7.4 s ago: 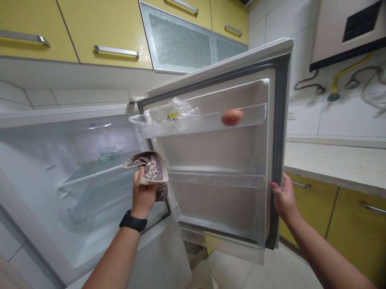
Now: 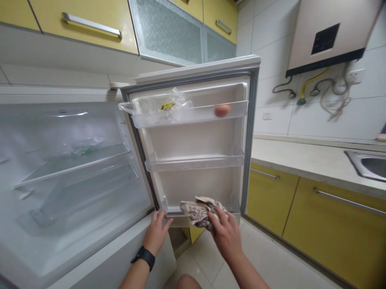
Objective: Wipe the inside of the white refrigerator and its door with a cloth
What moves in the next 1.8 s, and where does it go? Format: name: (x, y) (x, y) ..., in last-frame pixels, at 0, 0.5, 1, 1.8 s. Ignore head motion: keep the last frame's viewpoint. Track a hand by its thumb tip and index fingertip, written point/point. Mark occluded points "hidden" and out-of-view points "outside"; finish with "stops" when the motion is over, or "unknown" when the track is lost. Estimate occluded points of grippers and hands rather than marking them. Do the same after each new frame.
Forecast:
brown and cream patterned cloth: (200, 213) (204, 210) (184, 215) (172, 215)
left hand: (169, 219)/(168, 218) (170, 218)/(169, 218) (169, 220)/(169, 215) (169, 218)/(169, 210)
right hand: (215, 222)/(209, 211) (214, 229)/(206, 214) (203, 226)/(193, 215) (180, 230)/(172, 220)

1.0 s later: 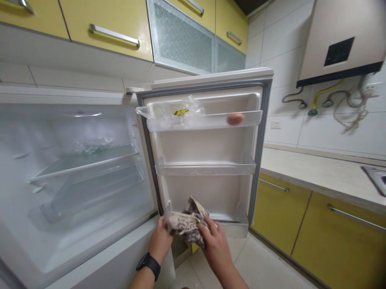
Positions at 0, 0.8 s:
brown and cream patterned cloth: (189, 222) (176, 221)
right hand: (208, 236)/(198, 223) (183, 238)/(176, 227)

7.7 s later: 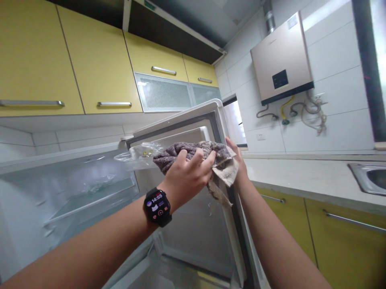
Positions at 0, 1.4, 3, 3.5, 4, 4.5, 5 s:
brown and cream patterned cloth: (202, 163) (206, 162) (128, 161) (157, 160) (114, 168) (140, 188) (133, 186)
white refrigerator door: hidden (192, 200) hidden (209, 186) (207, 185) (208, 183) (205, 182)
left hand: (205, 171)/(211, 163) (214, 171)/(213, 167) (135, 165)/(132, 159) (148, 166)/(147, 152) (119, 165)/(123, 165) (131, 190)/(132, 184) (135, 190)/(134, 178)

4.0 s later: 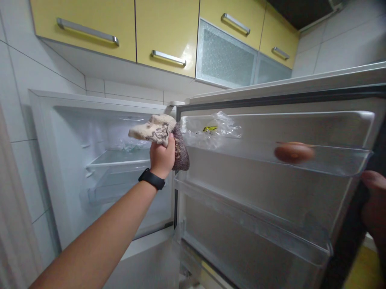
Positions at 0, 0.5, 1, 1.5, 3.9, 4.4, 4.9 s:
brown and cream patterned cloth: (164, 136) (184, 169) (174, 162) (170, 195) (221, 283) outside outside
white refrigerator door: (256, 193) (258, 190) (253, 187) (247, 186) (231, 181) (223, 178) (219, 174)
left hand: (172, 135)/(172, 135) (174, 168)/(176, 161) (176, 168)/(176, 154) (175, 182)/(175, 182) (214, 259)/(221, 264) unknown
right hand: (359, 175)/outside (353, 177)/outside (352, 175)/outside (351, 176)/outside outside unknown

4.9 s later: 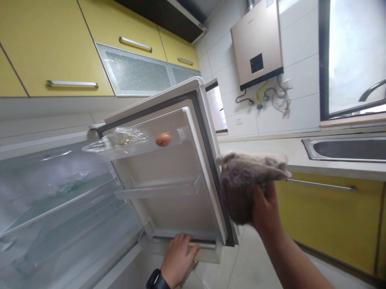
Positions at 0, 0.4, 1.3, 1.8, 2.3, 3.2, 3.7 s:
brown and cream patterned cloth: (246, 183) (184, 112) (190, 79) (219, 145) (214, 138) (236, 228) (228, 198)
white refrigerator door: (166, 169) (167, 169) (168, 171) (165, 168) (163, 171) (157, 169) (157, 166)
left hand: (198, 245)/(195, 241) (196, 249)/(194, 250) (197, 248)/(195, 250) (197, 248)/(194, 252) (196, 257)/(191, 256) (198, 259)/(190, 259) (200, 255)/(193, 255)
right hand: (247, 184)/(252, 171) (193, 126)/(192, 112) (199, 88)/(200, 79) (222, 149)/(221, 144) (219, 139)/(217, 130) (238, 241)/(238, 225) (230, 212)/(233, 200)

